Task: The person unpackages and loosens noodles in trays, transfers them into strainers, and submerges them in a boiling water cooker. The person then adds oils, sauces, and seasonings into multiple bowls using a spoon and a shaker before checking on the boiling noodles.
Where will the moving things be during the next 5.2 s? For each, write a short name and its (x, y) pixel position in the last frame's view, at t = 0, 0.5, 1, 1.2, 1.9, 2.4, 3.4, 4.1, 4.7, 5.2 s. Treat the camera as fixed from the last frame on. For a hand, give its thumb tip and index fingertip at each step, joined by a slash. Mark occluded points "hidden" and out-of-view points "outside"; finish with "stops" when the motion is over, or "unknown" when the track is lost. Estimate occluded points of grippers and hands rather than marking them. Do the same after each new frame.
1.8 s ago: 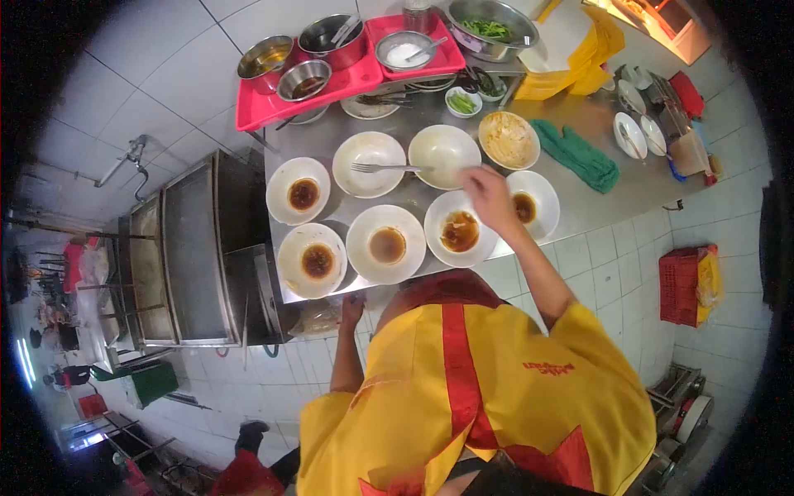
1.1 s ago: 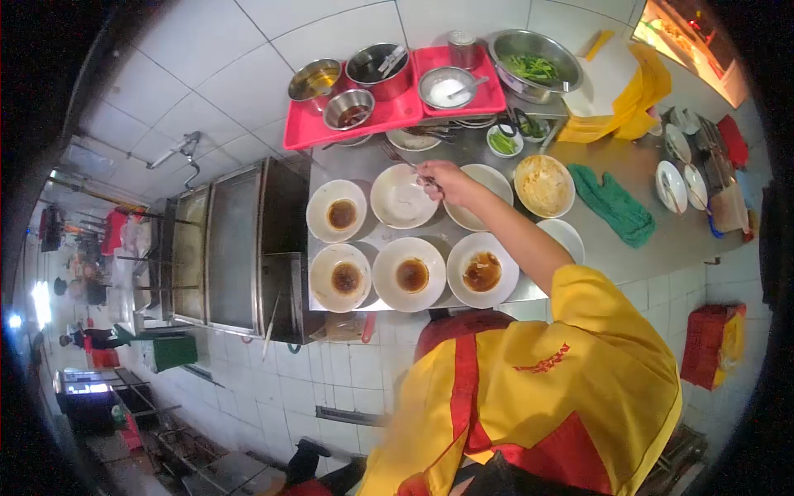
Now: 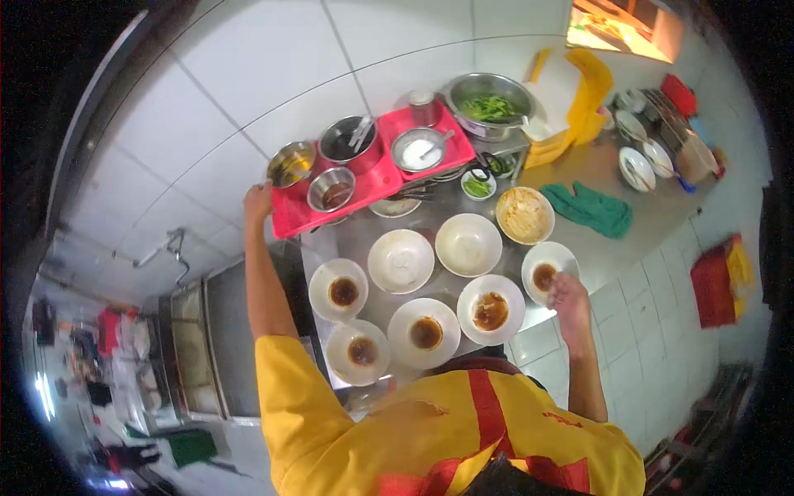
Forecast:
steel pot of yellow oil: (292, 166) (289, 162) (279, 164) (271, 173) (373, 286) (378, 298) (369, 298) (350, 307) (391, 289) (446, 264)
metal oil spoon: hidden hidden hidden (269, 166) (381, 297) (385, 292) (395, 264) (398, 246) (436, 228) (481, 251)
left hand: (269, 178)/(268, 187) (276, 177)/(267, 178) (255, 171)/(253, 181) (246, 179)/(248, 189) (335, 295)/(333, 303) (348, 310)/(350, 319) (342, 310)/(342, 319) (324, 321)/(325, 330) (359, 298)/(358, 306) (413, 268)/(409, 275)
right hand: (563, 273)/(554, 277) (582, 344)/(574, 345) (569, 337)/(561, 341) (554, 315)/(547, 318) (394, 314)/(422, 326) (408, 282)/(428, 271) (402, 233)/(402, 241) (414, 247)/(408, 239) (462, 213)/(454, 216) (509, 227)/(501, 232)

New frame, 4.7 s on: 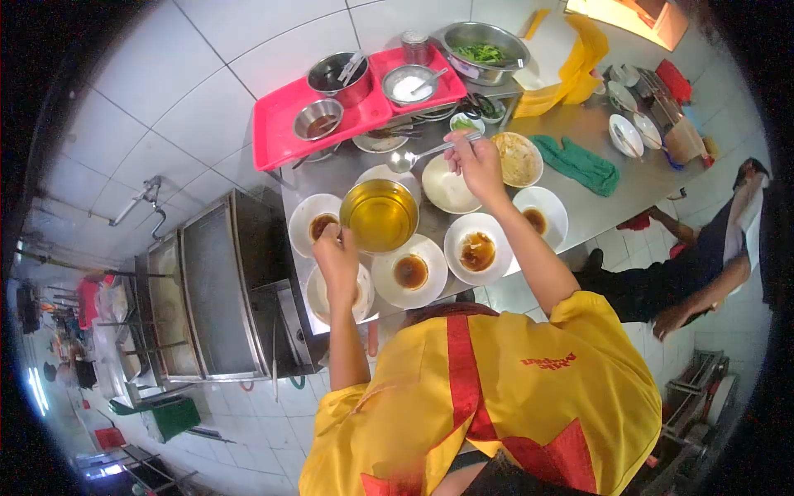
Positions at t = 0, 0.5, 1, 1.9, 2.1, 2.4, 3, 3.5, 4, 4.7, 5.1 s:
steel pot of yellow oil: (378, 216) (434, 194) (399, 204) (396, 210) (405, 210) (389, 210) (254, 124) (280, 97) (287, 92) (279, 97) (279, 97)
metal oil spoon: (428, 153) (469, 180) (485, 168) (464, 160) (429, 199) (402, 219) (251, 127) (294, 91) hidden hidden hidden
left hand: (345, 225)/(343, 235) (402, 195)/(397, 203) (369, 207)/(365, 219) (363, 218)/(362, 226) (373, 215)/(370, 226) (357, 216)/(353, 227) (222, 130)/(227, 140) (255, 103)/(259, 115) (284, 84)/(274, 92) (364, 80)/(348, 39) (364, 82)/(349, 35)
right hand: (456, 139)/(447, 142) (504, 157)/(495, 163) (508, 154)/(501, 157) (497, 146)/(488, 150) (450, 190)/(448, 185) (439, 200)/(437, 194) (539, 244)/(538, 241) (548, 276)/(548, 275) (519, 251)/(521, 248) (538, 275)/(540, 273) (534, 271)/(537, 269)

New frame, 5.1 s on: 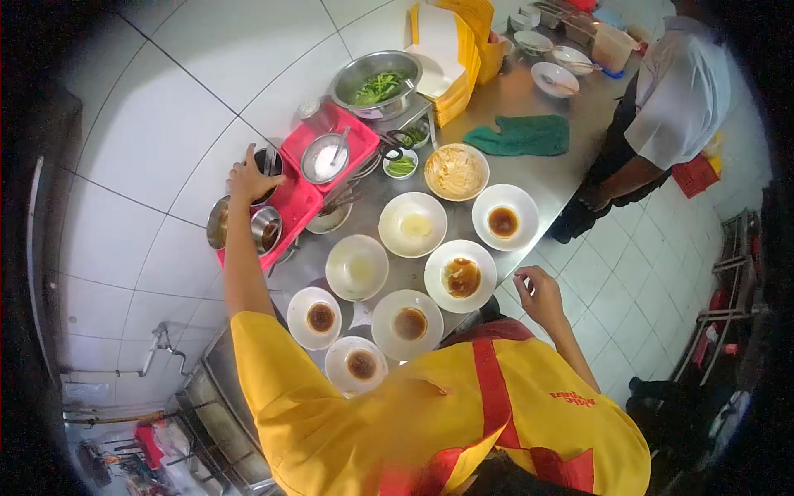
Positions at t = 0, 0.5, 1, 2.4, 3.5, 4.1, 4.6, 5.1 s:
steel pot of dark sauce: (262, 175) (275, 167) (378, 276) (338, 331) (385, 272) (367, 290) (373, 287) (393, 266)
metal sauce spoon: hidden (281, 155) (382, 266) (360, 259) (417, 257) (424, 216) (415, 235) (415, 268)
left hand: (284, 178)/(251, 140) (297, 180)/(252, 133) (400, 305)/(357, 237) (365, 341)/(303, 314) (416, 289)/(363, 239) (394, 305)/(337, 265) (401, 302)/(342, 260) (414, 291)/(361, 228)
right hand: (518, 276)/(519, 272) (477, 255)/(476, 249) (395, 277)/(387, 270) (381, 252)/(378, 251) (431, 239)/(432, 241) (445, 221)/(445, 216) (439, 229)/(441, 226) (431, 256)/(434, 249)

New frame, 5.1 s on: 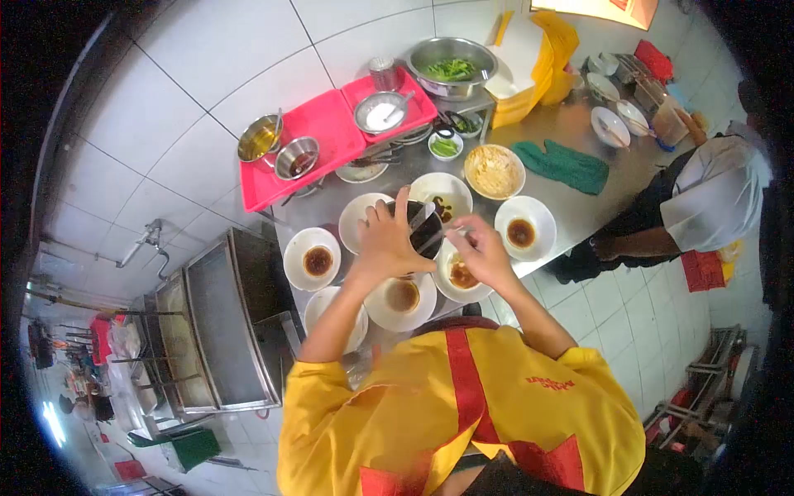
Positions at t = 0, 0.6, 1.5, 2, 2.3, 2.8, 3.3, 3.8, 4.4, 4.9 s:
steel pot of dark sauce: (413, 229) (321, 93) (314, 104) (311, 112) stops
metal sauce spoon: (433, 239) (325, 72) (323, 95) (322, 102) stops
steel bowl of white seasoning: (381, 113) (381, 113) (381, 113) (384, 110) (385, 110) (407, 146) (383, 243) (344, 255) (356, 251) (346, 255)
small seasoning spoon: (398, 107) (398, 107) (398, 107) (401, 103) (400, 100) (417, 141) (407, 233) (376, 232) (375, 245) (397, 216)
left hand: (426, 259)/(399, 182) (342, 90)/(298, 50) (338, 114)/(309, 73) (400, 123)/(381, 84) (400, 119)/(381, 82) (413, 172)/(406, 112) (402, 264)/(373, 208) (367, 270)/(324, 229) (377, 268)/(335, 227) (369, 267)/(326, 229)
right hand: (453, 232)/(457, 228) (569, 276)/(569, 278) (558, 271)/(560, 272) (550, 271)/(551, 273) (541, 272)/(542, 274) (496, 245)/(493, 240) (412, 228)/(411, 221) (388, 220)/(387, 230) (375, 238)/(380, 239) (405, 211)/(407, 213)

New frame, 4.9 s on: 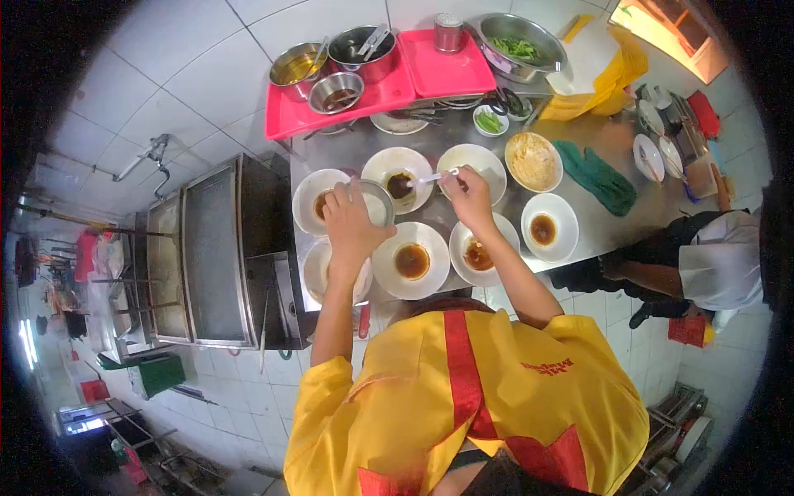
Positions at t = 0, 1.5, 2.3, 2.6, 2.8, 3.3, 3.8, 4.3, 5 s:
steel bowl of white seasoning: (367, 207) (433, 200) (465, 69) stops
small seasoning spoon: (429, 179) (480, 188) (471, 98) (466, 67) stops
metal shaker can: (448, 33) (448, 33) (448, 33) (445, 27) (454, 15) (523, 260) (492, 189) (471, 181) (431, 149)
left hand: (390, 225)/(354, 175) (446, 223)/(431, 164) (476, 68)/(453, 39) (468, 38)/(460, 25) (474, 26)/(461, 9) (532, 266)/(526, 241) (480, 163)/(501, 178) (450, 160)/(473, 163) (399, 132)/(427, 128)
right hand: (444, 176)/(444, 178) (506, 182)/(503, 188) (573, 255)/(564, 266) (575, 272)/(568, 282) (576, 276)/(568, 286) (561, 248)/(555, 256) (566, 228)/(567, 225) (493, 235)/(540, 166) (449, 219)/(470, 164)

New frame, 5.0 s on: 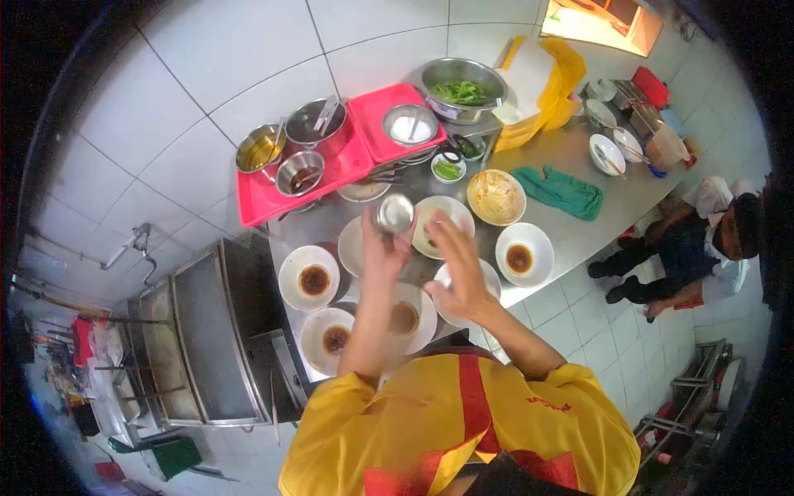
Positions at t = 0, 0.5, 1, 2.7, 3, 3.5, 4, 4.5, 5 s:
metal shaker can: (396, 213) (383, 86) (389, 93) (389, 93) (389, 93) (389, 93) (389, 93) (389, 93) hidden
left hand: (364, 203)/(389, 193) (389, 85)/(380, 80) (408, 175)/(390, 148) (440, 434)/(435, 428) (395, 455)/(387, 454) (485, 438)/(480, 432) (402, 467)/(395, 463) (424, 456)/(418, 451) (344, 486)/(344, 482)
right hand: (423, 279)/(431, 225) (543, 311)/(553, 296) (514, 284)/(524, 265) (510, 471)/(507, 472) (514, 493)/outside (517, 432)/(517, 427) (501, 466)/(501, 469) (502, 447)/(501, 446) (480, 455)/(480, 454)

